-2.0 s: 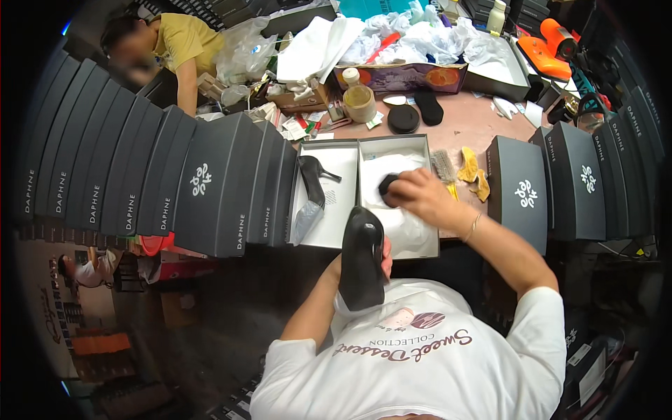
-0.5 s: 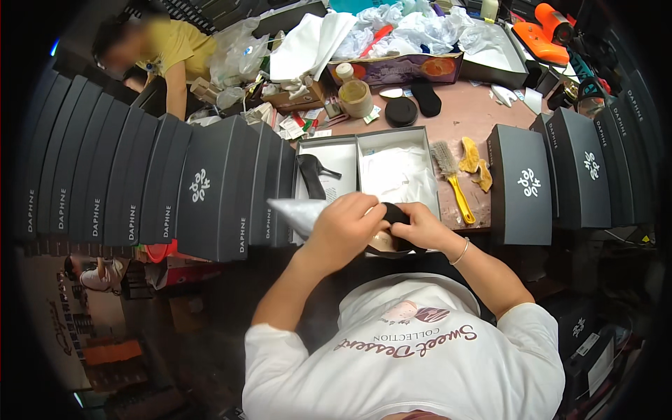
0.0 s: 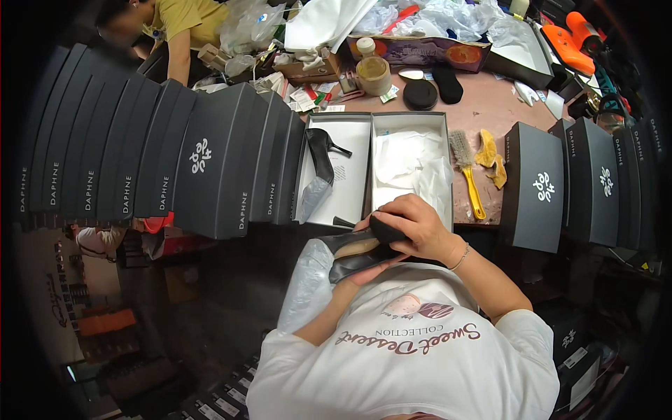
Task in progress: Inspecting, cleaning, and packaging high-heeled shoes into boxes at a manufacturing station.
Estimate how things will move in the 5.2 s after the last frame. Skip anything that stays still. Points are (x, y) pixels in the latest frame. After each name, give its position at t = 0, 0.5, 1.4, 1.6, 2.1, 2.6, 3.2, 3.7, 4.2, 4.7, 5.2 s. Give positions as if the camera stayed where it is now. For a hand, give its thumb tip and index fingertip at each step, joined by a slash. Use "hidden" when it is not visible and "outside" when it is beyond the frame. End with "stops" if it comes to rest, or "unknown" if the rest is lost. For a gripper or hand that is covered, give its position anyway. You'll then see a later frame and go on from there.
black high-heeled shoe: (338, 260) (339, 229) (418, 155) (418, 155) (418, 155) (418, 155) (418, 155) (420, 147) (497, 137) (503, 155) (503, 155)
black high-heeled shoe: (320, 168) (320, 168) (320, 168) (314, 159) (373, 219) (351, 242) (369, 247) (323, 162) stops
black polishing sponge: (386, 229) (416, 261) (437, 185) (445, 177) (407, 222) (399, 213) (465, 135) (499, 90) (525, 91) stops
white translucent shoe bag: (410, 166) (410, 166) (410, 166) (410, 166) (410, 166) (410, 166) (410, 166) (410, 166) (410, 166) (382, 161) (380, 151)
left hand: (363, 217)/(389, 214) (333, 203)/(358, 201) (364, 200)/(349, 185) (332, 189)/(319, 175) (337, 233)/(348, 222) (361, 214)/(389, 210) (356, 222)/(364, 215) (326, 204)/(354, 207) (384, 139)/(382, 130) (331, 78)/(334, 78) (360, 197)/(356, 184)
right hand: (394, 236)/(380, 211) (427, 266)/(420, 249) (438, 193)/(440, 173) (452, 175)/(452, 160) (410, 233)/(406, 219) (403, 227)/(400, 201) (389, 256)/(382, 250) (408, 184)/(421, 144) (492, 170)/(490, 148) (410, 157)/(403, 155) (418, 155)/(427, 143)

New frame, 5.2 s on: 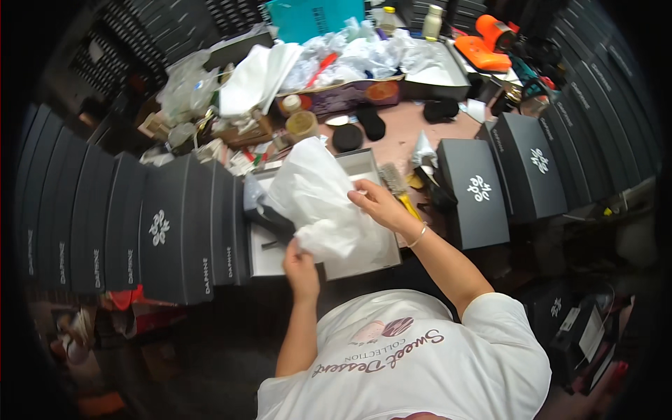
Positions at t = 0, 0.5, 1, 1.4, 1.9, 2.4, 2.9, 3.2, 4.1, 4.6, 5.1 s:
black high-heeled shoe: (432, 174) (416, 173) (429, 260) (408, 226) (418, 226) (425, 194) hidden hidden hidden hidden hidden
black high-heeled shoe: (269, 215) (269, 215) (269, 215) (269, 215) (269, 215) (269, 215) (269, 215) (269, 215) (269, 215) (278, 206) (399, 195)
white translucent shoe bag: (317, 199) (349, 202) (378, 188) (373, 180) (380, 179) (422, 189) (430, 174) stops
white translucent shoe bag: hidden hidden (362, 250) (362, 250) (362, 250) (362, 250) (368, 216) (342, 238) (293, 286) (275, 299) (238, 177)
left hand: (310, 245)/(303, 234) (321, 202)/(320, 195) (357, 171)/(354, 166) (340, 191)/(340, 182) (398, 224)/(408, 206) (446, 286)/(458, 272) (351, 216)/(353, 214) (316, 212)/(324, 204) (285, 303)/(283, 287) (255, 304)/(253, 302) (210, 198)/(201, 181)
right hand: (353, 195)/(360, 182) (418, 206)/(423, 185) (479, 271)/(449, 243) (451, 217)/(422, 216) (447, 223)/(421, 216) (416, 208)/(418, 192) (437, 240)/(434, 223) (370, 251)/(369, 242) (294, 239)/(300, 234) (298, 211)/(293, 215) (436, 200)/(406, 199)

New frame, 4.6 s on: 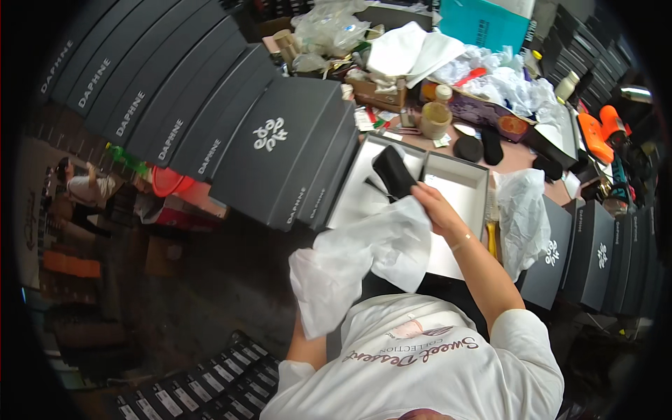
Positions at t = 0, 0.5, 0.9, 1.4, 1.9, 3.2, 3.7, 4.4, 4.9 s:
black high-heeled shoe: (395, 175) (504, 222) (471, 248) (449, 230) (448, 206) hidden hidden hidden hidden
white translucent shoe bag: (522, 215) (522, 215) (522, 215) (522, 215) (522, 215) (522, 215) (522, 215) (525, 211) (496, 217)
white translucent shoe bag: (355, 260) (403, 129) (457, 181) (465, 164) (456, 199) (347, 194) (437, 219) (426, 226) (426, 226)
left hand: (329, 256)/(325, 252) (372, 132)/(373, 110) (441, 188)/(439, 180) (404, 212)/(407, 192) (438, 248)/(459, 240) (361, 231)/(339, 212) (406, 230)/(410, 217) (476, 238)/(478, 225) (480, 225)/(484, 212)
right hand: (415, 190)/(404, 190) (528, 243)/(510, 229) (499, 276)/(477, 246) (452, 256)/(454, 222) (442, 234)/(439, 212) (420, 280)/(425, 248) (429, 238)/(430, 220) (548, 206)/(550, 194) (465, 317)/(459, 317)

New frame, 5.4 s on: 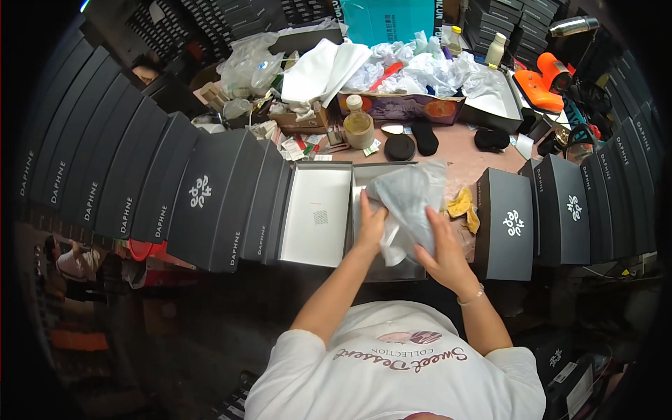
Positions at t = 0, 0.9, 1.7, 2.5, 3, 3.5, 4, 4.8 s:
white translucent shoe bag: (407, 205) (400, 228) (402, 223) (388, 233) (388, 233) (388, 233) hidden hidden
grey shoebox base: (386, 223) (386, 223) (386, 223) (386, 223) (386, 223) (386, 223) (386, 223) (465, 219)
grey shoebox lid: (317, 214) (317, 214) (317, 214) (317, 214) (317, 214) (318, 213) (380, 213) (466, 208)
small white and green tag: (372, 148) (372, 148) (383, 150) (395, 200) (395, 200) (395, 200) hidden hidden
small white paper card: hidden hidden hidden (317, 150) (318, 146) (381, 192) hidden hidden
left hand: (382, 206)/(373, 190) (398, 264)/(395, 257) (400, 260)/(398, 253) (344, 220)/(327, 204) (348, 218)/(330, 202) (344, 247)/(342, 241) (316, 254)/(324, 249) (416, 245)/(409, 218)
right hand: (415, 250)/(425, 210) (383, 152)/(387, 149) (385, 144)/(390, 136) (318, 152)/(318, 150) (318, 137)/(320, 141) (420, 213)/(419, 207) (435, 236)/(446, 208) (501, 216)/(502, 201)

